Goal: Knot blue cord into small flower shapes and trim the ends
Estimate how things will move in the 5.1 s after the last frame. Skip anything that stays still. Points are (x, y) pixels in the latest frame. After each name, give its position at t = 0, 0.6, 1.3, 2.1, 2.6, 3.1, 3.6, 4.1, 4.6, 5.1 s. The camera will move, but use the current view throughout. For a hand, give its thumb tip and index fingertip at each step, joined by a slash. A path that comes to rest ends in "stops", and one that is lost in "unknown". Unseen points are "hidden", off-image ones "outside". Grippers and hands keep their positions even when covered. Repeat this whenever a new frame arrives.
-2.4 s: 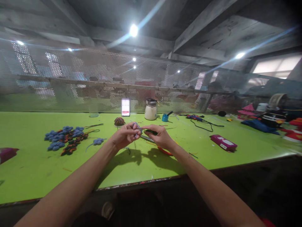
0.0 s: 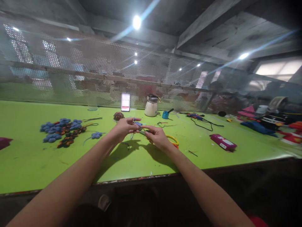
right hand: (144, 133)/(140, 126) (144, 132)/(141, 125) (145, 131)/(142, 126) (144, 132)/(141, 136) (145, 127)/(144, 131) (146, 127)/(143, 131) (148, 130)/(144, 131) (148, 131)/(144, 132) (149, 127)/(145, 130) (149, 128)/(144, 122)

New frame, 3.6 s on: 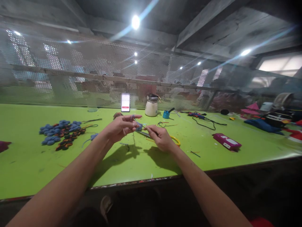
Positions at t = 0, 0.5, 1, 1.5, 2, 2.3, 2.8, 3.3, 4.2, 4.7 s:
left hand: (137, 126)/(141, 117) (137, 127)/(141, 120) (139, 128)/(144, 120) (141, 132)/(146, 122) (138, 122)/(144, 120) (139, 126)/(139, 127) (142, 128)/(136, 115) (143, 129)/(136, 111) (142, 125)/(137, 110) (141, 128)/(135, 111)
right hand: (148, 130)/(143, 131) (148, 131)/(144, 133) (149, 128)/(145, 131) (149, 128)/(144, 123) (148, 131)/(144, 123) (147, 132)/(143, 126) (148, 133)/(142, 127) (146, 133)/(143, 127) (149, 129)/(149, 129) (149, 131)/(149, 131)

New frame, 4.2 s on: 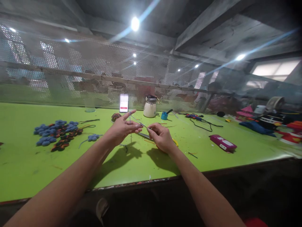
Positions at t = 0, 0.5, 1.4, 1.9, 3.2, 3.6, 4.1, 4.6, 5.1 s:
blue working cord: (137, 123) (136, 124) (135, 126) (134, 127) (143, 126) (138, 124) stops
green-handled crochet hook: (148, 129) (149, 130) (152, 133) (152, 134) (150, 137) (148, 130) (149, 129) (151, 132) (147, 131)
left hand: (141, 126)/(136, 111) (140, 129)/(134, 112) (137, 130)/(134, 114) (136, 131)/(137, 116) (144, 131)/(145, 114) (143, 128)/(140, 116) (139, 127)/(139, 114) (137, 127)/(138, 113) (138, 131)/(141, 117)

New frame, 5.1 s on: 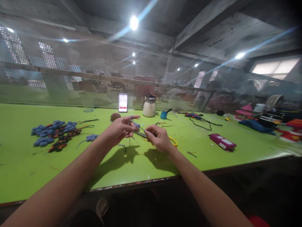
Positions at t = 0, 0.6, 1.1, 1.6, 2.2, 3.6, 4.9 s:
blue working cord: (135, 125) (142, 126) (138, 124) (141, 127) (143, 126) (140, 129) (126, 113)
green-handled crochet hook: (146, 131) (149, 137) (145, 129) (147, 132) (149, 136) (146, 129) (172, 121)
left hand: (136, 131)/(140, 117) (142, 132)/(146, 117) (136, 127)/(140, 111) (138, 134)/(145, 120) (142, 133)/(147, 116) (139, 134)/(137, 131) (123, 113)/(123, 122)
right hand: (145, 133)/(145, 134) (145, 131)/(146, 133) (145, 131)/(147, 133) (147, 129)/(148, 131) (146, 128)/(147, 130) (147, 130)/(142, 124) (169, 115)/(169, 117)

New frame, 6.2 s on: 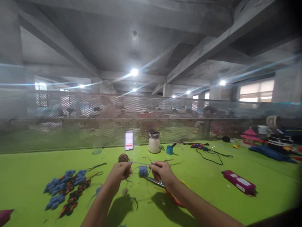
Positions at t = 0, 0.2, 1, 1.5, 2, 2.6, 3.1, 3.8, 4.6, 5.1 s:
blue working cord: (140, 164) (137, 164) (144, 173) (144, 175) (143, 177) (141, 173) (142, 176) (141, 175) (142, 170) (140, 173)
green-handled crochet hook: (152, 163) (147, 167) (149, 176) (150, 178) (149, 178) (148, 174) (148, 175) (149, 176) (153, 184) (155, 175)
left hand: (132, 162)/(130, 172) (133, 160)/(133, 156) (147, 172)/(147, 164) (149, 172)/(145, 164) (147, 173)/(144, 165) (146, 174)/(143, 160) (143, 173)/(143, 164) (147, 175)/(141, 158) (146, 172)/(142, 159) (145, 174)/(142, 162)
right hand: (149, 166)/(150, 171) (144, 169)/(145, 174) (143, 175)/(142, 180) (144, 176)/(144, 181) (142, 179)/(144, 182) (146, 177)/(143, 172) (147, 178)/(143, 173) (146, 180)/(143, 176) (146, 175)/(144, 172) (151, 177)/(147, 174)

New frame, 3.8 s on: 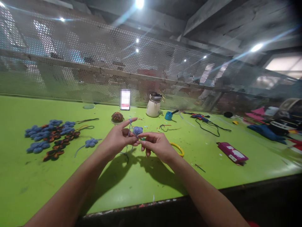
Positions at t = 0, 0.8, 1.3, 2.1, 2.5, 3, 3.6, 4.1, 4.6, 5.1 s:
blue working cord: (134, 136) (136, 131) (133, 134) (135, 136) (139, 134) (134, 134) (134, 135) (133, 133) (137, 132) (141, 132)
green-handled crochet hook: (143, 139) (147, 147) (152, 139) (144, 138) (149, 146) (154, 139) (146, 135) (147, 136) (154, 139) (149, 148)
left hand: (141, 138)/(136, 119) (140, 134)/(137, 120) (139, 137)/(136, 123) (140, 140)/(143, 129) (142, 137)/(145, 125) (137, 135)/(139, 121) (137, 136)/(134, 132) (138, 133)/(140, 122) (142, 135)/(144, 124) (140, 134)/(145, 121)
right hand: (139, 142)/(136, 137) (140, 138)/(138, 134) (146, 140)/(141, 137) (144, 139)/(141, 140) (143, 136)/(140, 137) (147, 139)/(144, 136) (146, 138)/(144, 138) (147, 138)/(144, 138) (145, 139)/(143, 138) (142, 137)/(143, 139)

